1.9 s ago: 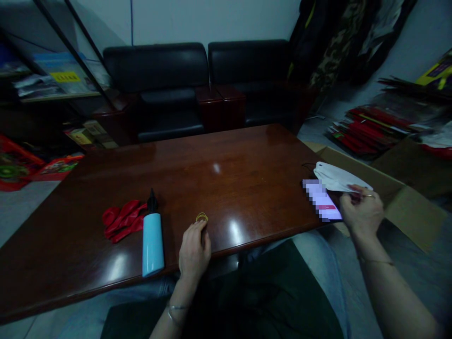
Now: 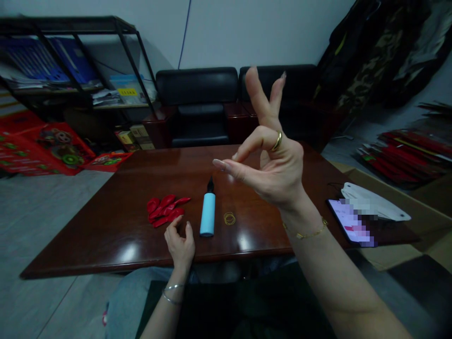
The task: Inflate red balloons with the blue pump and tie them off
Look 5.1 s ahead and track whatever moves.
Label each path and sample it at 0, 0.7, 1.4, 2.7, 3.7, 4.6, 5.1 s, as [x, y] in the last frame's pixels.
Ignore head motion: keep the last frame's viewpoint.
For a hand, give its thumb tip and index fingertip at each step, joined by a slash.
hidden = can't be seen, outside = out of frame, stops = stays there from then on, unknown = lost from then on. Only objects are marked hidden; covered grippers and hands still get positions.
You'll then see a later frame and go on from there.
red balloon: hidden hidden hidden [179, 198] [185, 210] [188, 210] [185, 207]
left hand: [189, 223]/[182, 217] [180, 221]/[176, 214] [179, 202]/[178, 203] [177, 195]/[180, 196] [187, 212]/[190, 211] [188, 208]/[188, 210] [180, 205]/[181, 207]
right hand: [220, 165]/[233, 158] [196, 236]/[193, 218] [192, 237]/[193, 218] [188, 210]/[189, 209] [192, 210]/[191, 210] [196, 206]/[198, 205] [189, 210]/[208, 202]

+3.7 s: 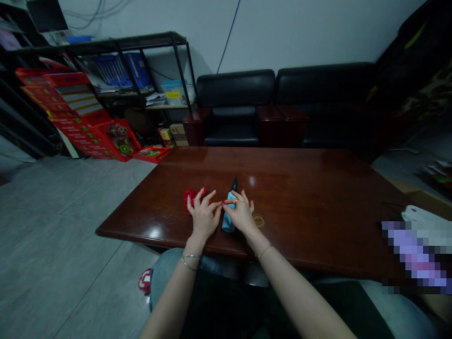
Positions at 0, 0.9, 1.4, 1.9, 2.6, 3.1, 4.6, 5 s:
blue hand pump with black nozzle: [230, 205] [230, 205] [230, 203] [230, 204] [256, 227] [272, 245] [267, 251] [267, 253]
red balloon: [218, 203] [220, 204] [218, 200] [213, 199] [219, 198] [234, 202] [235, 201] [239, 201]
left hand: [220, 206]/[222, 205] [221, 202]/[221, 204] [214, 198]/[214, 200] [206, 194]/[206, 196] [216, 192]/[216, 194] [233, 197]/[233, 198] [237, 196]/[235, 195] [238, 197]/[238, 201]
right hand: [224, 204]/[223, 204] [228, 202]/[229, 201] [220, 204]/[237, 200] [221, 208]/[237, 199] [250, 230]/[259, 222] [265, 247]/[273, 241] [261, 255]/[268, 247] [262, 256]/[268, 246]

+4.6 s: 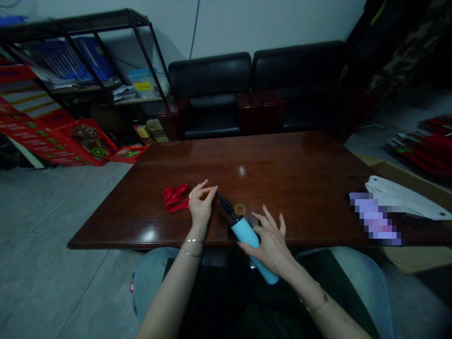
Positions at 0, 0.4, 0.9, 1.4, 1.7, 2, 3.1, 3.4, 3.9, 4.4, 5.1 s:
blue hand pump with black nozzle: [248, 237] [248, 238] [248, 242] [249, 242] [251, 243] [252, 243] [240, 227] [235, 222] [231, 221] [248, 231] [247, 224]
red balloon: [214, 194] [218, 193] [208, 192] [209, 194] [211, 196] [213, 196] [219, 180] [201, 180] [192, 183] [184, 176] [199, 174]
left hand: [214, 188]/[213, 188] [216, 189]/[217, 193] [213, 194]/[211, 189] [213, 195]/[213, 193] [217, 196]/[217, 195] [219, 199]/[220, 198] [223, 182]/[227, 189] [208, 178]/[214, 185] [197, 179]/[203, 186] [192, 177]/[198, 178] [208, 182]/[213, 185]
right hand: [240, 241]/[248, 234] [242, 242]/[249, 232] [241, 248]/[248, 237] [242, 246]/[250, 237] [245, 247]/[252, 237] [243, 248]/[251, 239] [234, 229]/[241, 221] [236, 240]/[245, 224] [236, 238]/[244, 226] [259, 248]/[266, 233] [254, 240]/[265, 231]

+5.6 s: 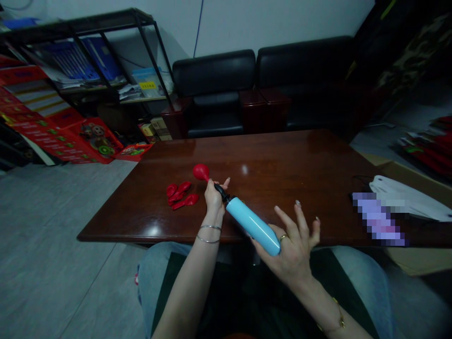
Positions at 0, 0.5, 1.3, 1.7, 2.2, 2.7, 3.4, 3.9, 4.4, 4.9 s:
blue hand pump with black nozzle: [249, 222] [255, 229] [255, 228] [274, 248] [256, 226] [274, 248] [259, 231] [263, 233] [264, 238] [268, 235]
red balloon: [201, 172] [199, 173] [205, 177] [202, 174] [213, 177] [202, 175] [207, 177] [211, 177] [201, 178] [220, 179]
left hand: [209, 180]/[215, 182] [212, 180]/[217, 181] [215, 182]/[219, 185] [212, 181]/[216, 183] [220, 182]/[225, 188] [211, 180]/[216, 183] [216, 183]/[222, 185] [218, 185]/[225, 188] [212, 183]/[217, 185] [227, 186]/[233, 191]
right hand: [256, 237]/[267, 229] [263, 244]/[273, 236] [263, 243]/[273, 236] [288, 267]/[296, 255] [263, 241]/[274, 234] [288, 266]/[296, 254] [267, 249]/[279, 239] [272, 247]/[283, 240] [275, 255]/[286, 243] [277, 249]/[287, 242]

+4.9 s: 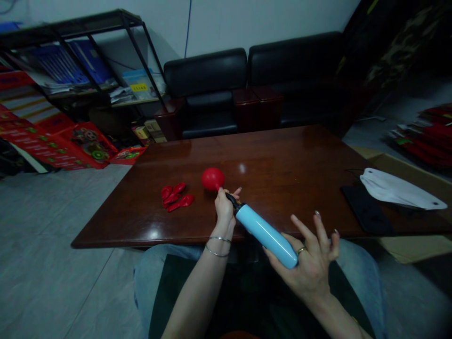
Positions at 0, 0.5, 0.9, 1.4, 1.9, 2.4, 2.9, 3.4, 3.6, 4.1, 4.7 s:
blue hand pump with black nozzle: [262, 232] [280, 250] [259, 223] [247, 209] [246, 208] [247, 209] [248, 214] [249, 216] [256, 226] [248, 215] [264, 232]
red balloon: [213, 179] [205, 175] [214, 170] [201, 161] [211, 164] [209, 158] [207, 166] [205, 164] [196, 163] [211, 172] [201, 165]
left hand: [221, 186]/[227, 191] [215, 183]/[221, 187] [220, 180]/[226, 183] [212, 167]/[218, 174] [218, 174]/[225, 179] [216, 167]/[222, 174] [219, 174]/[226, 180] [217, 169]/[223, 177] [209, 167]/[216, 174] [227, 176]/[233, 185] [214, 171]/[220, 179]
right hand: [270, 246]/[280, 238] [296, 272]/[304, 259] [269, 239]/[279, 232] [242, 215]/[250, 208] [242, 212]/[248, 209] [236, 208]/[246, 202] [239, 212]/[247, 206] [238, 213]/[248, 210] [244, 222]/[254, 219] [237, 209]/[247, 207] [251, 226]/[260, 224]

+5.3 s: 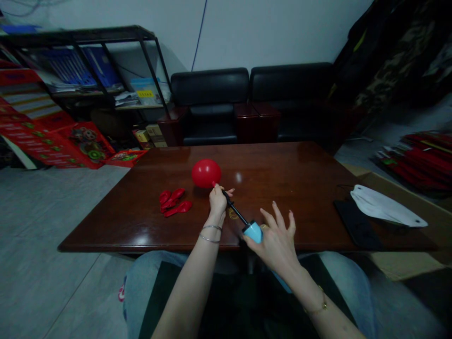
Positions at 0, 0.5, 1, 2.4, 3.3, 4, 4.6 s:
blue hand pump with black nozzle: [256, 236] [248, 223] [261, 239] [248, 228] [247, 228] [248, 227] [258, 238]
red balloon: [206, 173] [222, 175] [199, 178] [212, 179] [207, 183] [218, 174] [197, 179]
left hand: [218, 179]/[223, 187] [226, 185]/[231, 194] [216, 183]/[221, 189] [226, 189]/[232, 196] [222, 188]/[228, 195] [226, 190]/[232, 198] [215, 183]/[221, 190]
right hand: [246, 232]/[255, 229] [240, 220]/[248, 218] [249, 234]/[259, 231] [238, 221]/[246, 221] [239, 223]/[246, 223] [241, 222]/[247, 220] [250, 235]/[258, 232]

